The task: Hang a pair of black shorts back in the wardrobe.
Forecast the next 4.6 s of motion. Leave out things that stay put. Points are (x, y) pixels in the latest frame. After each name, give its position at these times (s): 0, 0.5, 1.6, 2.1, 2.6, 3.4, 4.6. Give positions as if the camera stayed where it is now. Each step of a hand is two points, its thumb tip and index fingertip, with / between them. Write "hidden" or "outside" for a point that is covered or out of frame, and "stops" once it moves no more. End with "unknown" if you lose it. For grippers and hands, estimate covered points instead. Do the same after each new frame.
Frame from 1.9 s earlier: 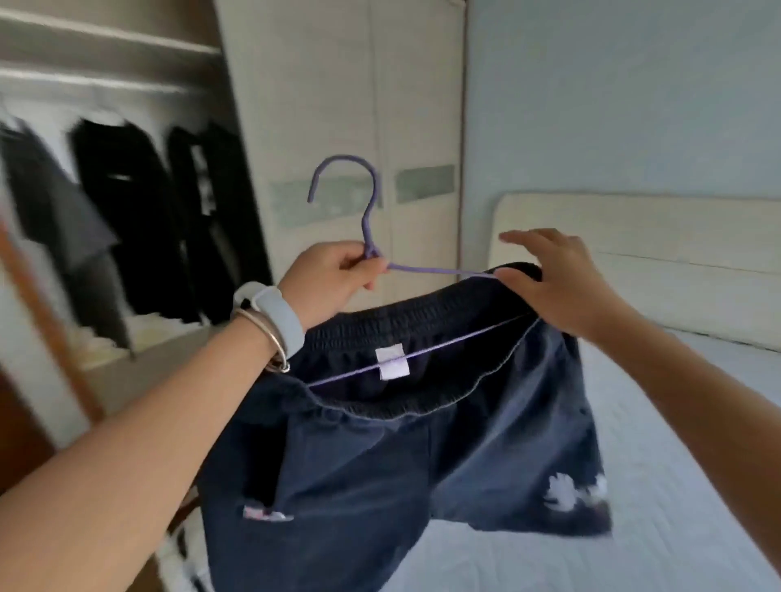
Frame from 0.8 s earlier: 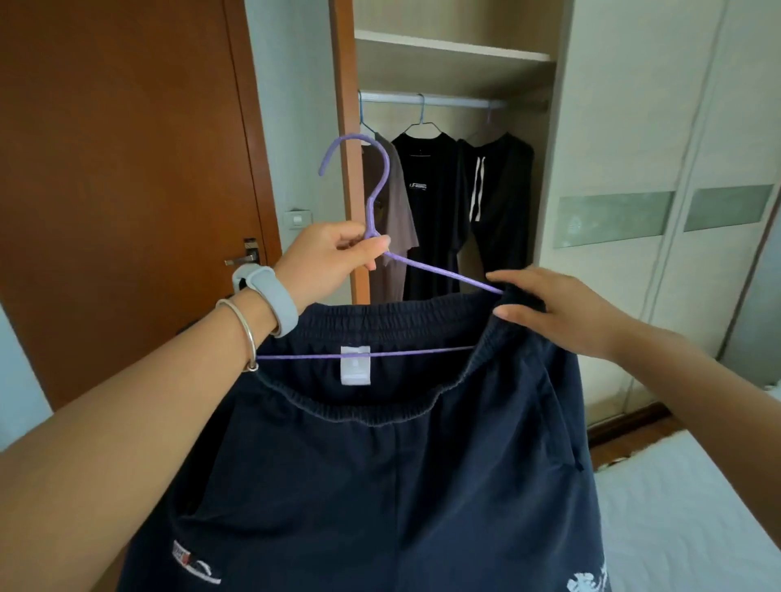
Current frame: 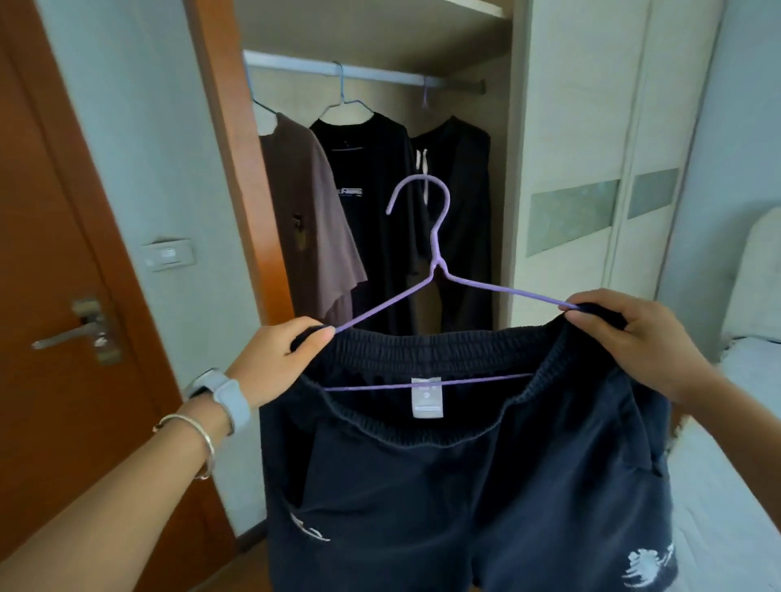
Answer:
dark shorts on purple hanger: (470, 470) (486, 391) (503, 251) (454, 188) (430, 171) (423, 188) (404, 177)
black logo T-shirt on blue hanger: (372, 220) (372, 220) (372, 220) (372, 220) (372, 220) (372, 220) (381, 177)
gray T-shirt on blue hanger: (305, 226) (305, 226) (305, 226) (305, 226) (305, 226) (305, 226) (321, 186)
black drawstring pants on purple hanger: (458, 220) (458, 220) (458, 220) (458, 220) (458, 220) (474, 171) (432, 152)
left hand: (331, 326)/(337, 335) (402, 255)/(408, 251) (464, 177)/(469, 178) (436, 115)/(439, 125) (421, 96)/(415, 97) (419, 115)/(413, 120) (308, 105)/(298, 95)
right hand: (567, 316)/(554, 311) (556, 274)/(555, 267) (510, 196)/(511, 210) (459, 129)/(456, 140) (442, 100)/(434, 117) (470, 116)/(469, 115) (362, 117)/(362, 114)

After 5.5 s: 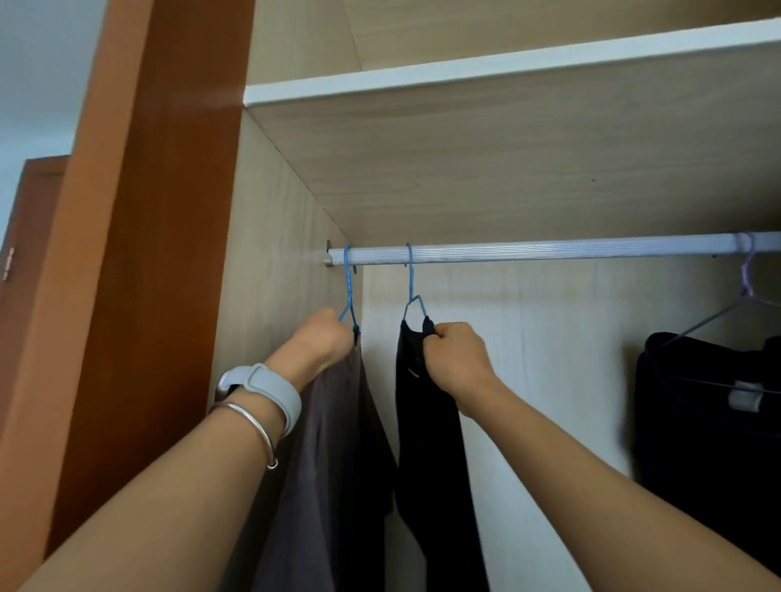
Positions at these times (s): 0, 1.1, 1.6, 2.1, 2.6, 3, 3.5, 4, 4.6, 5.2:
dark shorts on purple hanger: (714, 446) outside (720, 491) (469, 484) (459, 482) (480, 498) (493, 492) (505, 489) (475, 487) (445, 483)
black logo T-shirt on blue hanger: (433, 458) (415, 484) (410, 487) (375, 490) (371, 487) (406, 403) stops
gray T-shirt on blue hanger: (330, 476) (296, 410) (282, 416) (293, 400) (296, 398) (303, 411) stops
black drawstring pants on purple hanger: outside outside outside outside outside outside outside outside outside (549, 484)
left hand: (341, 337)/(343, 340) (417, 348)/(403, 350) (403, 345)/(398, 358) (378, 350)/(378, 344) (376, 347)/(375, 341) (400, 350)/(397, 310) (538, 364)/(503, 340) (527, 366)/(487, 335) (482, 355)/(446, 346) (495, 358)/(447, 347)
right hand: (436, 341)/(417, 348) outside (680, 339)/(690, 361) (487, 336)/(480, 347) (475, 340)/(475, 347) (463, 339)/(478, 369) outside outside (704, 334)/(686, 331) (560, 341)/(546, 326)

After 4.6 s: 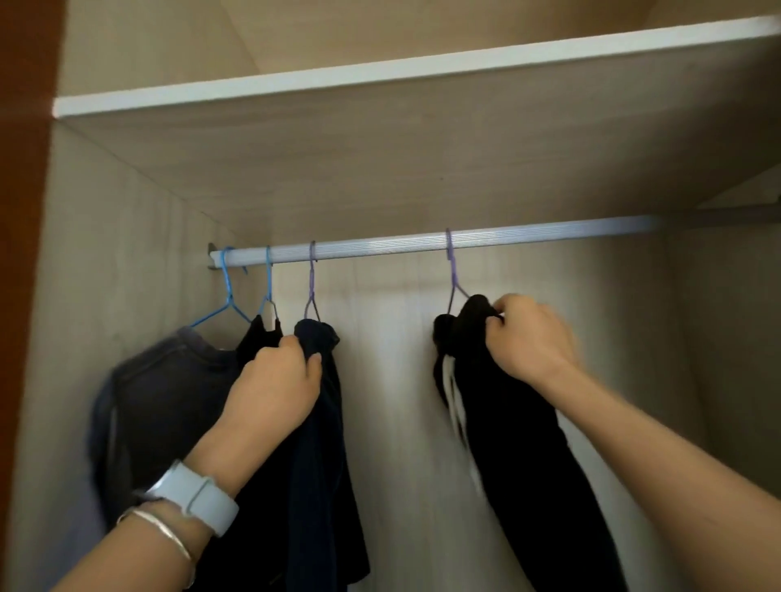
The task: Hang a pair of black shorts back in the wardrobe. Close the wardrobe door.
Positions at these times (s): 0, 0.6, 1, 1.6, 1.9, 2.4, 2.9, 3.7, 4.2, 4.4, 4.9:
dark shorts on purple hanger: (320, 464) (281, 464) (292, 463) (268, 469) (256, 469) (246, 547) (272, 572) outside outside outside outside
black logo T-shirt on blue hanger: (262, 488) (262, 488) (257, 500) (236, 461) (215, 484) (194, 578) outside stops
gray T-shirt on blue hanger: (153, 421) (153, 421) (153, 421) (151, 426) outside stops
black drawstring pants on purple hanger: (525, 452) (355, 453) (353, 449) (347, 391) (347, 391) (307, 535) outside outside outside stops
left hand: (317, 346)/(292, 339) (320, 348)/(296, 340) (284, 340)/(278, 326) (163, 362)/(177, 350) (218, 345)/(209, 332) (267, 386)/(252, 347) outside outside outside outside unknown
right hand: (497, 313)/(495, 311) (387, 328)/(386, 314) (366, 327)/(371, 318) (265, 352)/(271, 339) (279, 315)/(326, 308) (293, 353)/(316, 342) outside outside outside outside unknown

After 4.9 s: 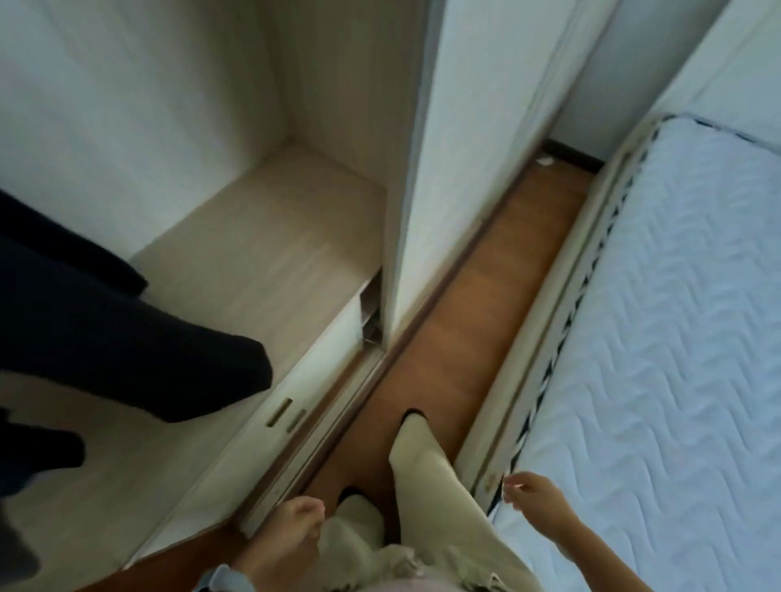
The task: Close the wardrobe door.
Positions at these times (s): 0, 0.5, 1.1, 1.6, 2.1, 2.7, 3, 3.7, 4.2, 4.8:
sliding wardrobe door with patterned glass strip: (476, 134) (476, 134) (460, 11) outside outside outside outside hidden hidden hidden
left hand: (319, 517)/(325, 517) (391, 383)/(395, 382) (450, 139)/(388, 112) (448, 68)/(410, 30) (420, 93)/(379, 51) (292, 199)/(165, 179) (152, 304)/outside outside unknown
right hand: (507, 495)/(500, 496) (570, 379)/(565, 381) (509, 47)/(508, 21) outside outside (188, 26)/outside outside unknown

